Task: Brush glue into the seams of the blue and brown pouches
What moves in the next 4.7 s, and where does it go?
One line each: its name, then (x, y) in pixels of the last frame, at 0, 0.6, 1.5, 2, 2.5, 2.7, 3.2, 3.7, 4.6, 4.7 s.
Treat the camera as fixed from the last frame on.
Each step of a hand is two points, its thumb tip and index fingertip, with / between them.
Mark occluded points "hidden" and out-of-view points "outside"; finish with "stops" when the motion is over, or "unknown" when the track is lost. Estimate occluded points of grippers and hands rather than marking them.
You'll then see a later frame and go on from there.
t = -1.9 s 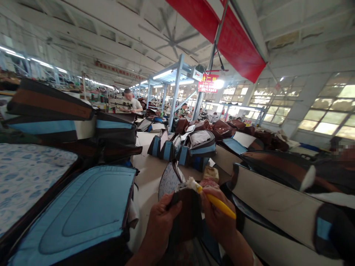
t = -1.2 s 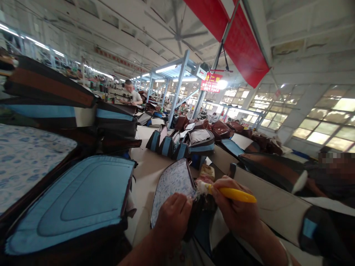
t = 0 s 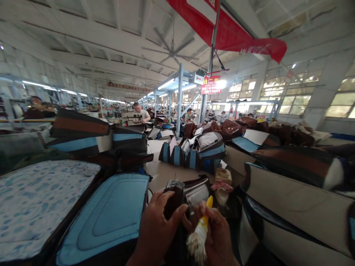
yellow-handled glue brush: (202, 228) (208, 181) (236, 187) (353, 234) (266, 230) (256, 226) (243, 209) (219, 185) (230, 204) (214, 206)
pouch with patterned lining: (187, 207) (187, 219) (192, 214) (212, 222) (187, 221) (183, 221) (183, 214) stops
left hand: (179, 203)/(176, 193) (175, 196)/(176, 196) (186, 196)/(179, 198) (196, 172)/(194, 170) (164, 188)/(181, 188) outside/(174, 225) (191, 228)/(196, 223) (193, 221)/(196, 231) (194, 218)/(197, 226) (195, 219)/(199, 226)
right hand: (208, 208)/(205, 216) (207, 177)/(205, 178) (228, 184)/(225, 182) outside/(348, 232) (257, 233)/(260, 225) (260, 222)/(257, 226) (240, 199)/(242, 202) (206, 184)/(209, 189) (214, 204)/(212, 204) (207, 209)/(207, 210)

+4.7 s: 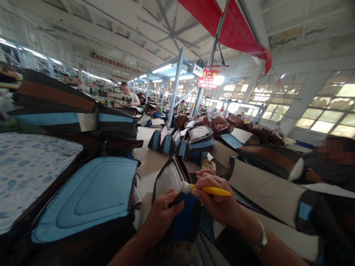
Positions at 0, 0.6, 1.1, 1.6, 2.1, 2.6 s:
yellow-handled glue brush: (205, 190) (218, 200) (211, 188) (209, 203) (210, 214) (192, 218)
pouch with patterned lining: (175, 197) (175, 197) (176, 196) (177, 198) (177, 206) (178, 196)
left hand: (184, 201)/(187, 207) (185, 201)/(188, 204) (189, 210)/(195, 206) (190, 214)/(196, 211) (173, 190)/(174, 188) (170, 200)/(167, 189)
right hand: (199, 192)/(199, 193) (208, 203)/(208, 204) (203, 189)/(207, 194) (202, 200)/(205, 204) (218, 196)/(218, 205) (200, 199)/(196, 213)

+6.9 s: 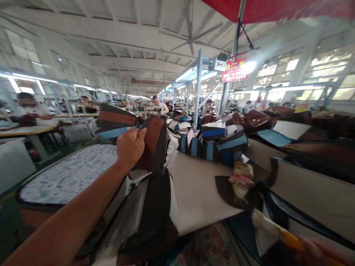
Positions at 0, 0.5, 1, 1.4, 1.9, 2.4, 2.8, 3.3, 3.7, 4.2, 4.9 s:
yellow-handled glue brush: hidden (255, 186) (245, 183) (243, 195) (250, 192) (257, 179) (249, 180) (250, 191) (238, 187) (231, 192) (257, 180)
pouch with light blue lining: (154, 145) (202, 182) (199, 184) (199, 185) (200, 187) (203, 184) (205, 187) (205, 188) (206, 191) (204, 190) (204, 190)
left hand: (146, 131)/(143, 142) (192, 183)/(195, 189) (193, 210)/(191, 198) (195, 207)/(196, 198) (197, 202)/(199, 197) (207, 193)/(210, 184) (209, 191)/(212, 182) (207, 187)/(209, 178) (207, 189)/(209, 180) (210, 193)/(212, 183) (211, 192)/(216, 187)

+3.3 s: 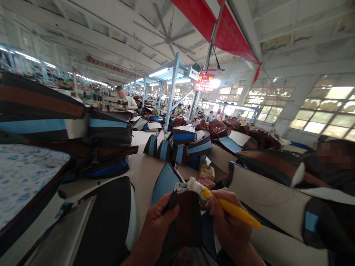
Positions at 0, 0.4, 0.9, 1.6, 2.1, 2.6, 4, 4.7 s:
yellow-handled glue brush: (223, 202) (213, 201) (207, 209) (234, 194) (221, 202) (226, 211) (209, 186) (189, 180)
pouch with light blue lining: (177, 205) (179, 208) (176, 208) (175, 207) (176, 209) (178, 211) (175, 218) (173, 221)
left hand: (181, 205)/(182, 191) (181, 206)/(182, 193) (183, 210)/(185, 196) (183, 208)/(189, 201) (193, 219)/(197, 212) (194, 223)/(198, 213) (168, 198)/(169, 200) (168, 197)/(169, 200)
right hand: (214, 196)/(213, 192) (209, 198)/(207, 197) (200, 203)/(198, 204) (217, 191)/(216, 189) (216, 203)/(217, 209) (219, 207)/(221, 215) (207, 181)/(206, 184) (191, 175)/(190, 178)

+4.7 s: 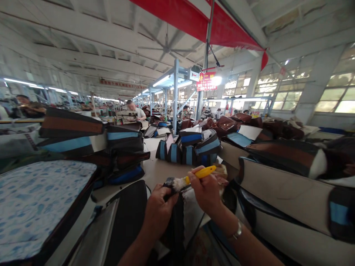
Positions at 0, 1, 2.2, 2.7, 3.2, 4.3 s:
yellow-handled glue brush: (193, 177) (222, 209) (203, 188) (218, 196) (227, 182) (202, 194)
right hand: (195, 173)/(195, 176) (230, 201)/(229, 206) (197, 186)/(200, 192) (203, 198)/(206, 202) (214, 181)/(215, 187) (191, 201)/(197, 205)

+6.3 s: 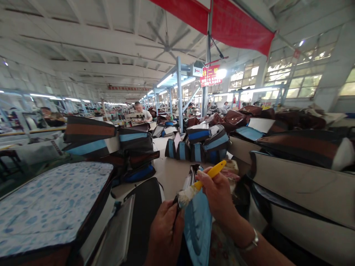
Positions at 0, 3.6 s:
pouch with light blue lining: (194, 217) (201, 126)

